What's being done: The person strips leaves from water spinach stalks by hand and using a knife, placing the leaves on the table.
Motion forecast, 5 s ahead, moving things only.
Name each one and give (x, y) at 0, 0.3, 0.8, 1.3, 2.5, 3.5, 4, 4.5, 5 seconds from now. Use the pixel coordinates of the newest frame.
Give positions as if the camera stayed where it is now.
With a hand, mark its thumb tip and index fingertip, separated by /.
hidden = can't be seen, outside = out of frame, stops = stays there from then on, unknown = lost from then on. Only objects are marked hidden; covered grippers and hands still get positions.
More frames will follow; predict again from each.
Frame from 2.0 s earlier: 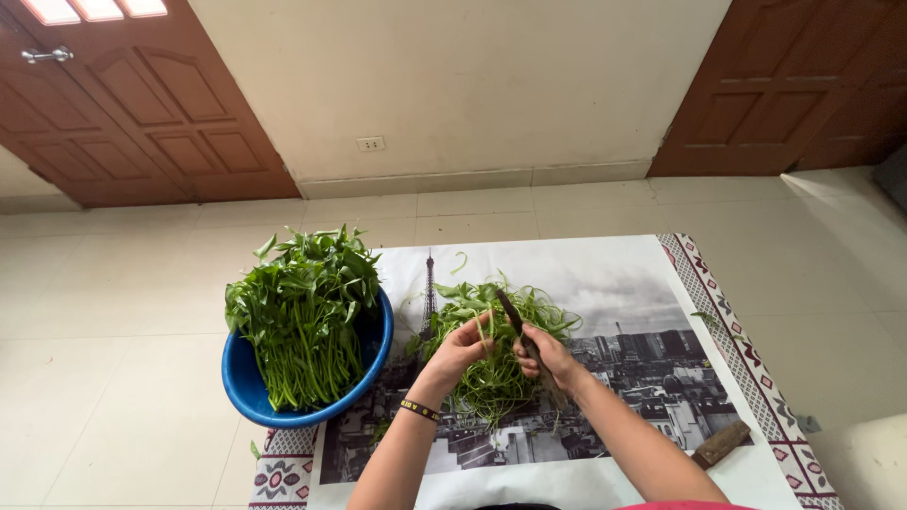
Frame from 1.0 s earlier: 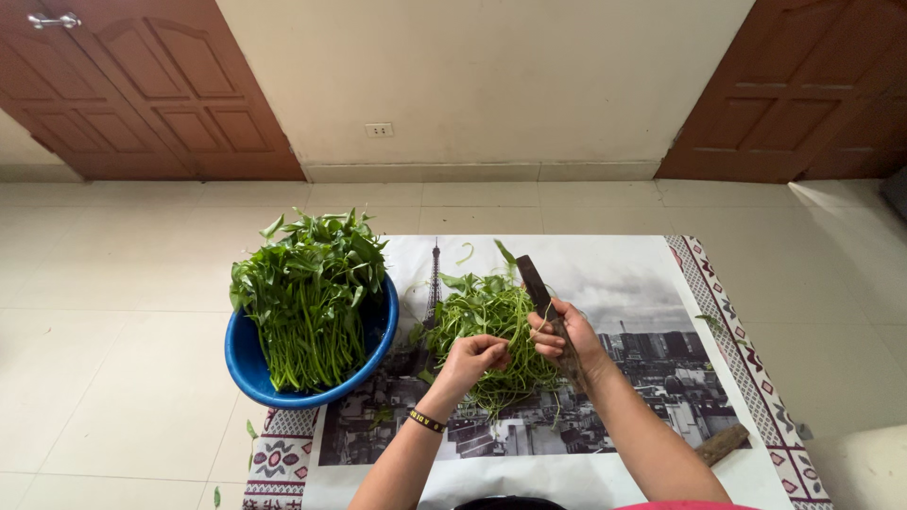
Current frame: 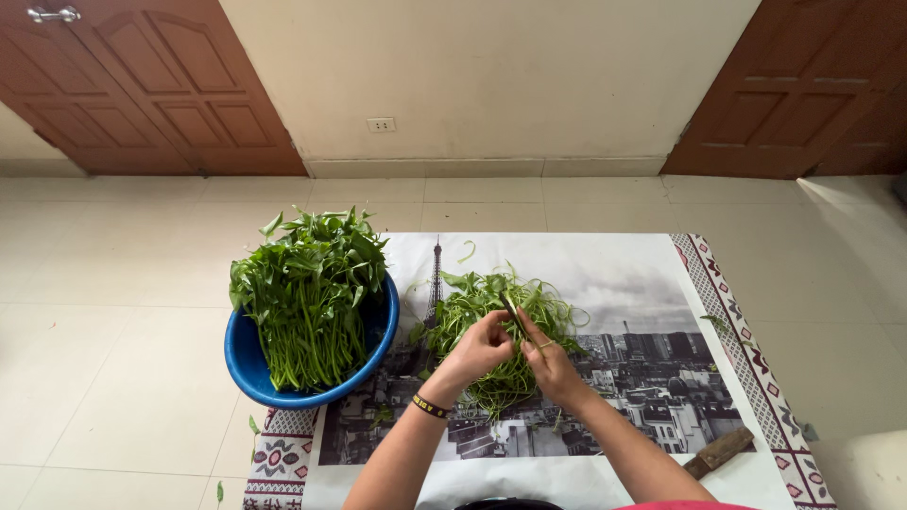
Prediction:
dark-bladed knife with wooden handle: (524, 334) (523, 335) (523, 336) (505, 343) (513, 330) (535, 332) (518, 349) (547, 352) (549, 358)
water spinach stalk: (510, 315) (513, 318) (513, 335) (491, 315) (499, 316) hidden hidden hidden hidden
water spinach stalk: hidden hidden hidden hidden hidden (315, 301) (432, 290) (464, 286) (478, 287)
left hand: (512, 343)/(512, 315) (513, 348)/(513, 318) (508, 359)/(513, 312) (487, 325)/(493, 323) (501, 344)/(502, 316) (320, 348)/(325, 350) (440, 333)/(440, 323) (454, 317)/(454, 308) (466, 299)/(456, 299)
right hand: (527, 347)/(520, 309) (528, 348)/(520, 315) (525, 325)/(510, 332) (513, 359)/(501, 322) (514, 341)/(504, 303) (526, 326)/(523, 302) (517, 353)/(509, 319) (553, 346)/(536, 323) (552, 352)/(539, 325)

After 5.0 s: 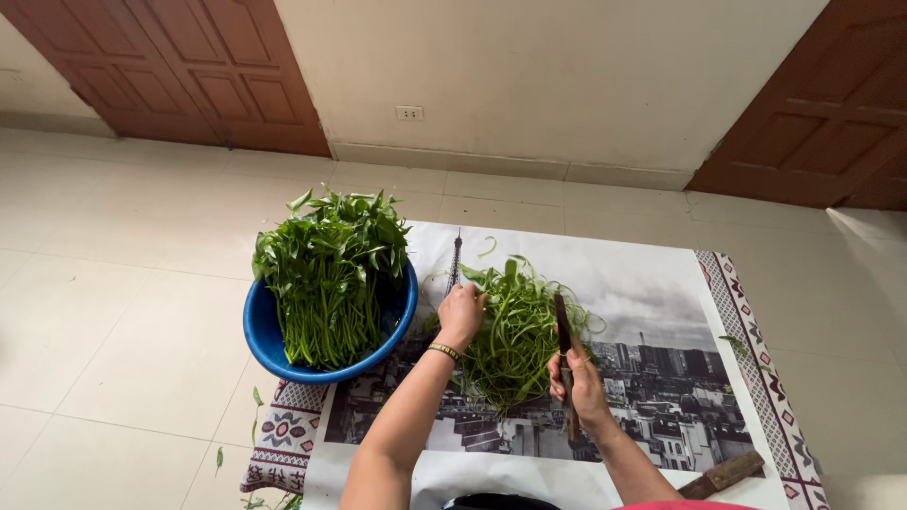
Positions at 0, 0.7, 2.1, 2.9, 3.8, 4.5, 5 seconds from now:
dark-bladed knife with wooden handle: (565, 360) (559, 355) (539, 339) (521, 349) (546, 337) (580, 359) (516, 361)
water spinach stalk: (497, 283) (541, 316) (526, 317) (518, 314) (537, 324) (524, 323) (528, 307)
left hand: (484, 293)/(474, 293) (520, 342)/(526, 328) (515, 350)/(519, 316) (508, 318)/(517, 312) (518, 347)/(539, 309) (491, 333)/(491, 333) (507, 326)/(517, 326)
right hand: (569, 353)/(557, 326) (559, 358)/(556, 324) (534, 337)/(531, 306) (525, 365)/(524, 328) (547, 327)/(537, 304) (578, 352)/(577, 320) (523, 379)/(517, 340)

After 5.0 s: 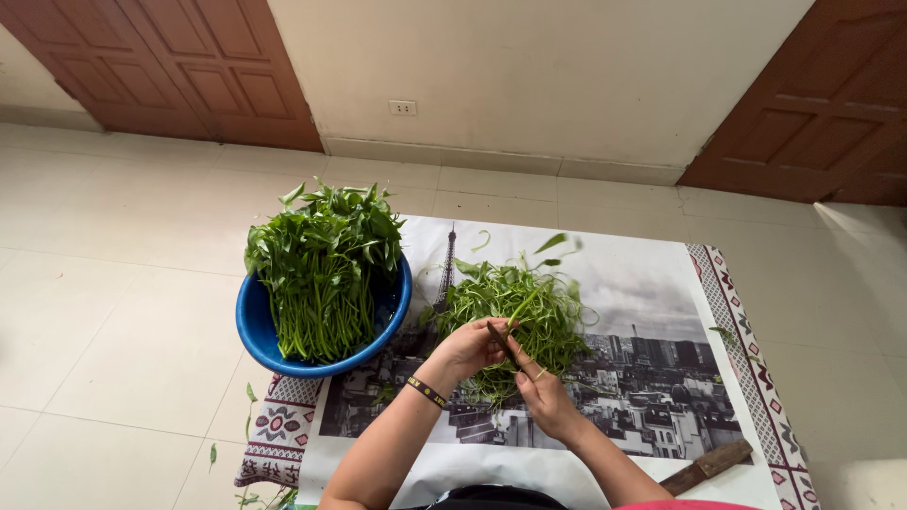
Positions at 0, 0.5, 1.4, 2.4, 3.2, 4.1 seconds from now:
dark-bladed knife with wooden handle: (512, 358) (508, 359) (529, 347) (546, 343) (631, 331) (542, 336)
water spinach stalk: (523, 305) (510, 313) (510, 318) (510, 292) (581, 341) (533, 298)
left hand: (502, 323)/(512, 324) (498, 321)/(501, 326) (505, 357)/(507, 324) (493, 347)/(497, 308) (566, 329)/(554, 335) (529, 313)/(533, 306)
right hand: (519, 376)/(513, 337) (518, 377)/(510, 336) (523, 349)/(518, 318) (549, 329)/(542, 339) (625, 328)/(614, 299) (551, 358)/(548, 312)

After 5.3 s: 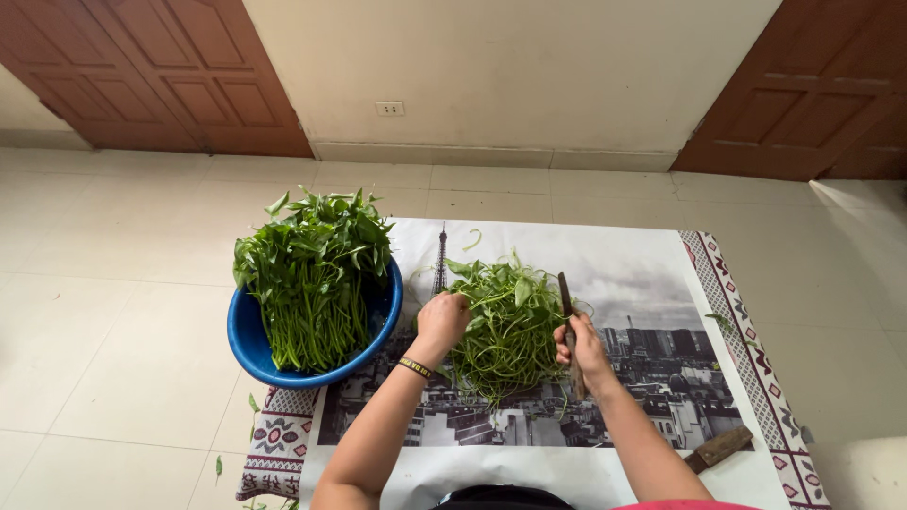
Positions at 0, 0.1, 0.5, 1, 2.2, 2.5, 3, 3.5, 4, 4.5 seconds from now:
dark-bladed knife with wooden handle: (570, 331) (572, 336) (535, 355) (538, 323) (524, 341) (533, 330) (539, 339) (494, 349) (507, 341) (556, 316)
water spinach stalk: (490, 297) (488, 299) (495, 306) (500, 323) (508, 340) (511, 341) (490, 305) (476, 307) (491, 312) (489, 320)
left hand: (462, 307)/(463, 306) (461, 309)/(459, 307) (478, 317)/(477, 315) (483, 355)/(489, 358) (497, 370)/(506, 331) (498, 376)/(515, 333) (490, 324)/(494, 305) (475, 328)/(480, 325) (485, 354)/(491, 316) (472, 325)/(480, 318)
right hand: (574, 318)/(562, 318) (576, 322)/(564, 309) (535, 342)/(522, 320) (539, 307)/(530, 313) (519, 340)/(513, 311) (524, 324)/(524, 300) (541, 321)/(525, 338) (490, 350)/(482, 315) (504, 342)/(497, 309) (546, 327)/(549, 286)

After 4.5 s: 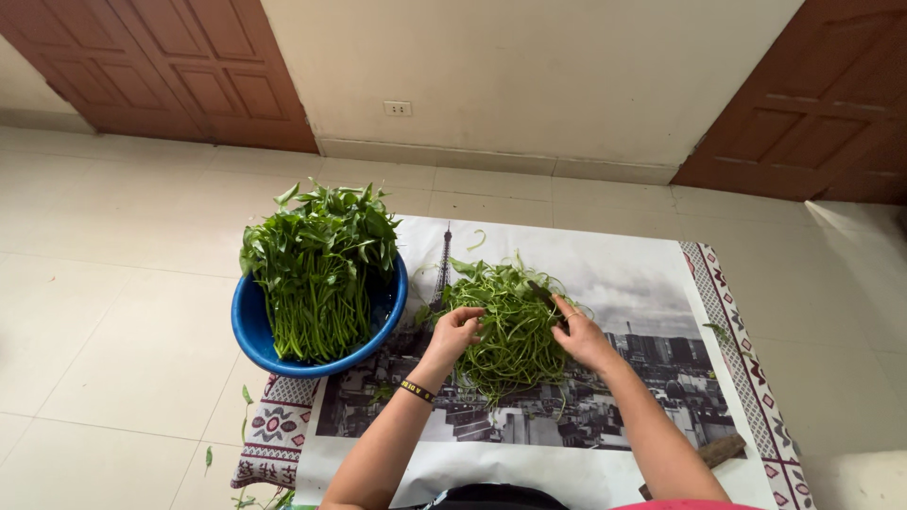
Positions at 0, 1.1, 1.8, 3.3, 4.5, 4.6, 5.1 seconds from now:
dark-bladed knife with wooden handle: (560, 313) (509, 335) (504, 335) (543, 334) (487, 359) (489, 360) (493, 351)
water spinach stalk: (493, 315) (483, 298) (491, 306) hidden hidden hidden hidden
water spinach stalk: hidden hidden hidden (307, 275) (493, 301) (499, 300) (503, 309)
left hand: (476, 320)/(484, 312) (478, 312)/(482, 310) (482, 335)/(489, 307) (306, 313)/(295, 313) (480, 318)/(482, 325) (485, 320)/(485, 328) (487, 341)/(494, 335)
right hand: (549, 323)/(554, 283) (498, 344)/(506, 299) (503, 341)/(499, 306) (543, 317)/(528, 308) (496, 380)/(486, 340) (499, 379)/(489, 340) (504, 369)/(493, 329)

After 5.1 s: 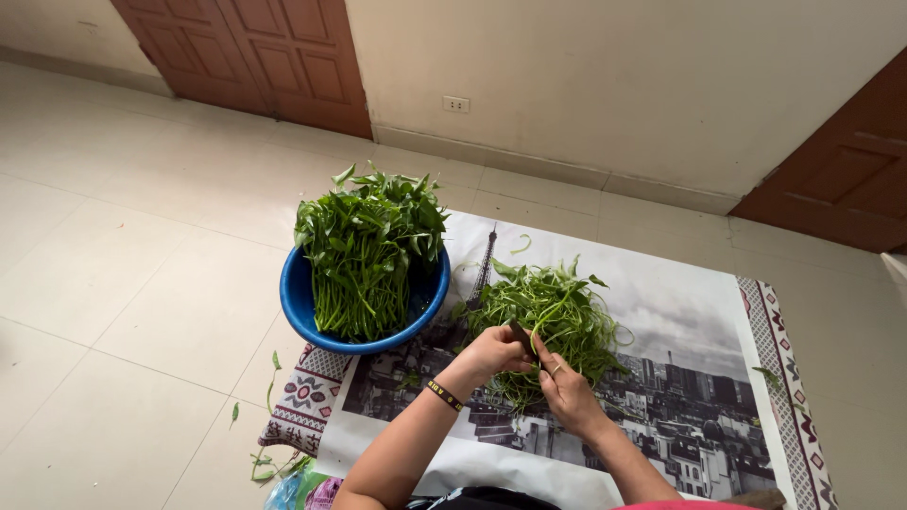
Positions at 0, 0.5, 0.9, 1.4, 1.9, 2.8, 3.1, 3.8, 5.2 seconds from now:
dark-bladed knife with wooden handle: (534, 356) (556, 349) (549, 343) (559, 347) (526, 353) (530, 350) (528, 339) (550, 352) (535, 352)
water spinach stalk: (547, 315) (542, 316) (538, 331) (525, 315) (525, 310) (516, 344) (513, 353) (522, 320) (525, 324)
left hand: (525, 345)/(533, 340) (533, 361)/(540, 321) (523, 373)/(536, 329) (523, 343)/(529, 336) (521, 336)/(525, 335) (514, 359)/(521, 331) (510, 369)/(517, 327) (516, 337)/(519, 311) (520, 339)/(525, 330)
right hand: (543, 374)/(537, 333) (553, 351)/(548, 317) (546, 326)/(537, 335) (560, 330)/(548, 338) (533, 371)/(530, 328) (530, 352)/(524, 320) (530, 337)/(524, 313) (551, 335)/(539, 343) (535, 360)/(533, 319)

